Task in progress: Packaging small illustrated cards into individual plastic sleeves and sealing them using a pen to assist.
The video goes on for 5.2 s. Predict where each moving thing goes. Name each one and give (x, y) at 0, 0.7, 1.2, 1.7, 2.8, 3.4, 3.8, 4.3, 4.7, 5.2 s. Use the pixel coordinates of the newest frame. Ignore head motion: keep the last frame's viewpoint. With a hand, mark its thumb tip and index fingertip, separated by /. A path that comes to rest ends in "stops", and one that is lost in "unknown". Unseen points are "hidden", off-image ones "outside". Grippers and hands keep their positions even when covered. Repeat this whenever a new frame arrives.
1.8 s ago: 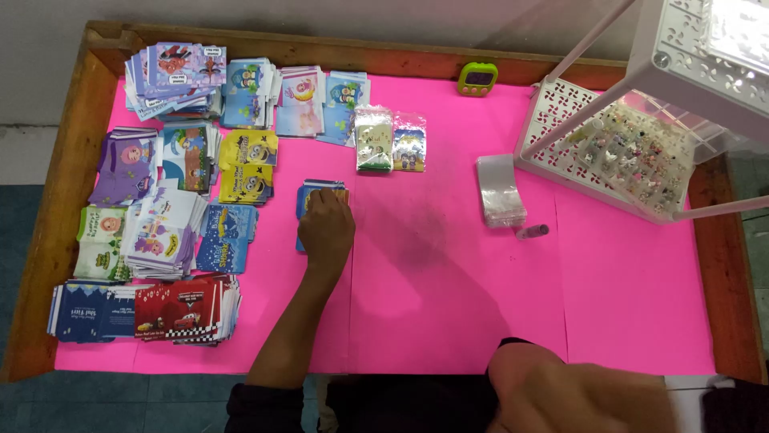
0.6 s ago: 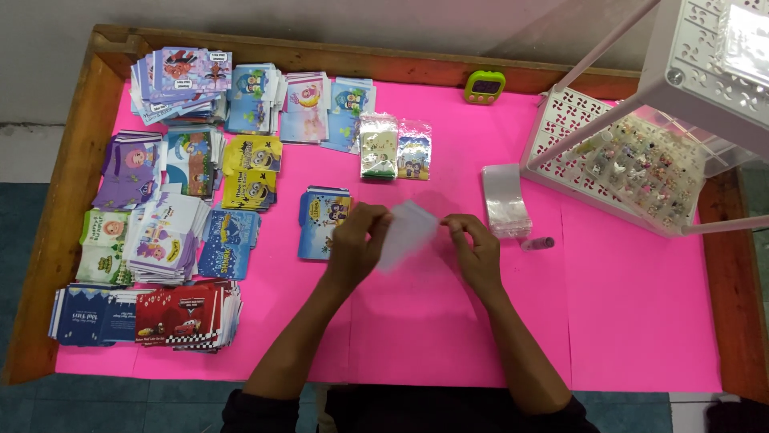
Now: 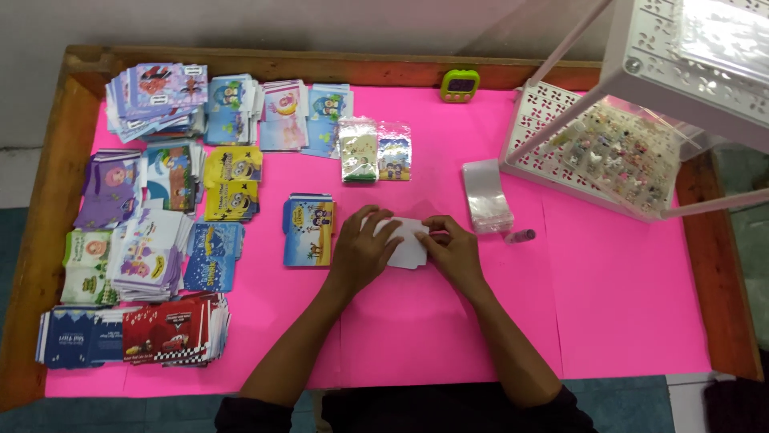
small glue pen: (520, 236) (523, 239) (443, 243) (441, 252) (425, 279) (442, 250) (437, 257) (431, 267) (436, 257) (435, 242)
left hand: (401, 235)/(398, 221) (408, 255)/(409, 238) (405, 246)/(410, 231) (406, 247)/(411, 233) stops
right hand: (418, 235)/(424, 223) (510, 241)/(536, 238) (432, 243)/(438, 226) (431, 251)/(436, 241) (416, 277)/(420, 271) (435, 248)/(439, 243) (430, 255)/(433, 250) (421, 264)/(425, 259) (428, 254)/(432, 250) (426, 240)/(431, 236)

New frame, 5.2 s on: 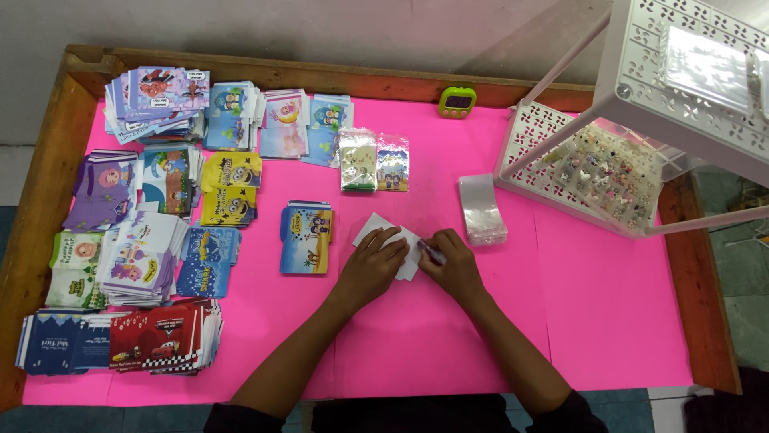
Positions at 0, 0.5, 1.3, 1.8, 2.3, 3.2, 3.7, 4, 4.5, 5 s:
small glue pen: (433, 253) (413, 237) (433, 250) (433, 253) (429, 260) (413, 235) (407, 232) (429, 248) (423, 270) (427, 261)
right hand: (423, 251)/(428, 247) (405, 235)/(408, 229) (421, 248)/(425, 241) (423, 252)/(427, 246) (418, 260)/(423, 254) (405, 236)/(410, 231) (399, 231)/(403, 225) (417, 250)/(423, 242) (413, 270)/(418, 262) (414, 262)/(419, 256)

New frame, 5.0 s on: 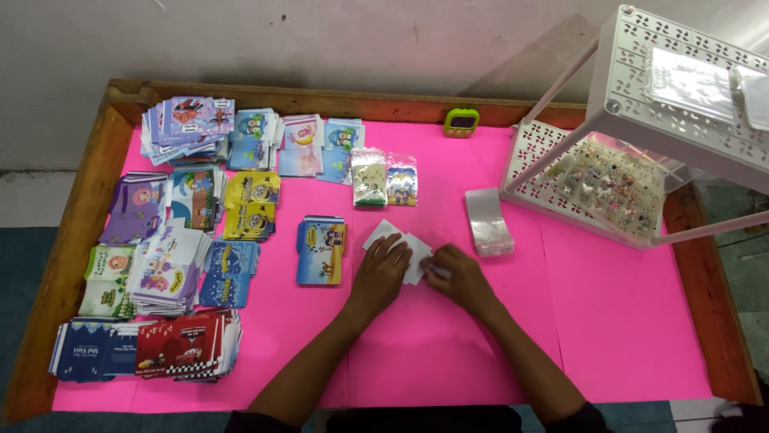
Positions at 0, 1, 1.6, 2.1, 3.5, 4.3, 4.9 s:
small glue pen: (437, 271) (426, 247) (426, 291) (433, 285) (435, 254) (441, 263) (444, 262)
right hand: (425, 271)/(430, 265) (416, 247)/(418, 239) (416, 288)/(420, 282) (420, 283)/(426, 278) (423, 254)/(429, 247) (430, 265)/(438, 259) (433, 262)/(440, 256)

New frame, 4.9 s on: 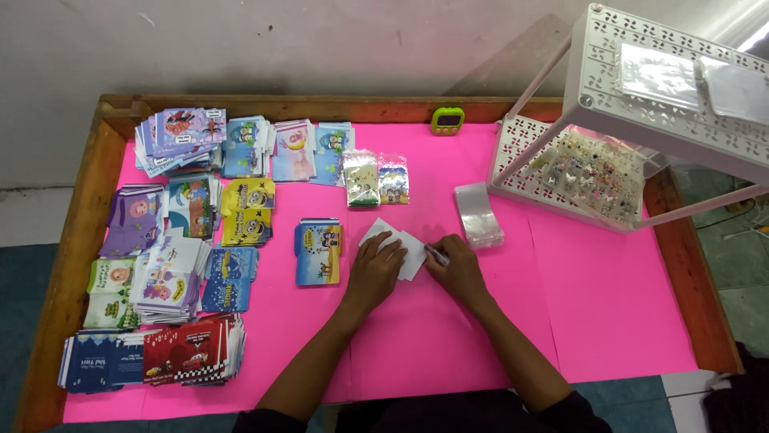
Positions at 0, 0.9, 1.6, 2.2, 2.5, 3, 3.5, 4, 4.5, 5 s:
small glue pen: (437, 256) (465, 259) (506, 253) stops
left hand: (401, 258)/(405, 251) (395, 258)/(412, 250) (413, 282)/(412, 256) (411, 269)/(413, 259) (406, 271)/(412, 264) stops
right hand: (426, 257)/(433, 251) (465, 257)/(465, 241) (497, 256)/(534, 243) (425, 266)/(428, 262) (424, 262)/(429, 261) (424, 262)/(430, 261) (429, 255)/(431, 253) (422, 262)/(427, 254) stops

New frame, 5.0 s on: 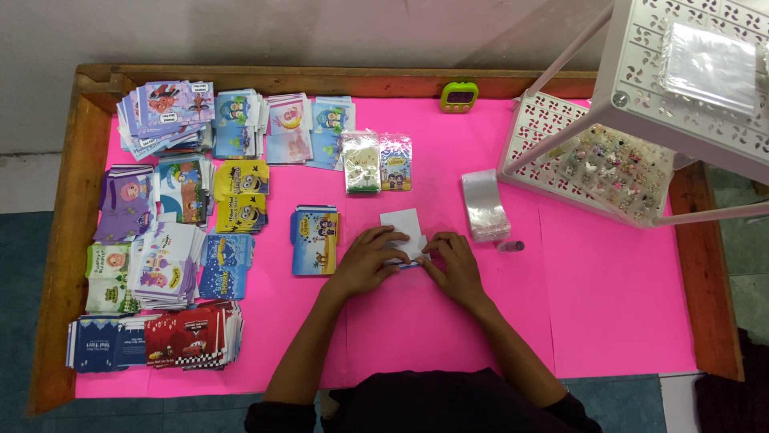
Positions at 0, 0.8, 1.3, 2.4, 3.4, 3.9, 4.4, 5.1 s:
left hand: (400, 269)/(406, 262) (395, 270)/(407, 264) (394, 271)/(406, 263) (390, 273)/(405, 264) (389, 272)/(404, 260) stops
right hand: (420, 258)/(426, 252) (419, 259)/(426, 252) (420, 260)/(428, 251) (429, 266)/(430, 251) (396, 274)/(405, 285) (417, 268)/(424, 279) (436, 267)/(441, 275) (394, 274)/(402, 284)

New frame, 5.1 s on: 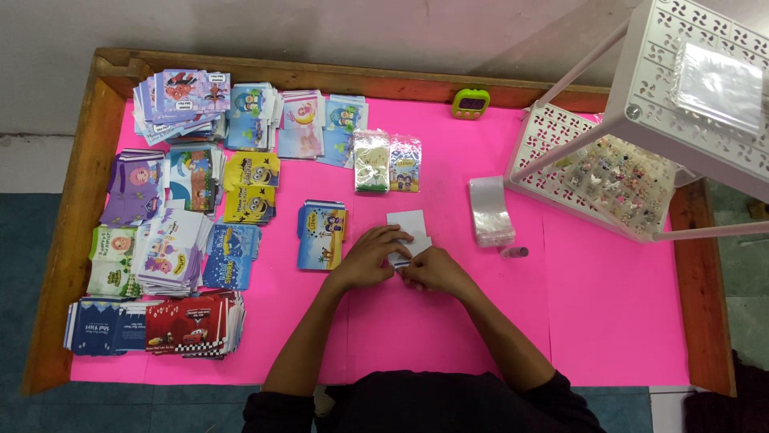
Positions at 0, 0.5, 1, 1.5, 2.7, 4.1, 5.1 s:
left hand: (390, 270)/(410, 258) (390, 269)/(409, 258) (396, 271)/(411, 258) (392, 271)/(410, 258) (399, 259)/(416, 244) (413, 249)/(421, 240) (409, 250)/(423, 238)
right hand: (401, 273)/(408, 283) (398, 273)/(406, 283) (417, 271)/(424, 282) (441, 268)/(447, 276) (440, 257)/(443, 258) (446, 258)/(433, 241) (447, 260)/(428, 240)

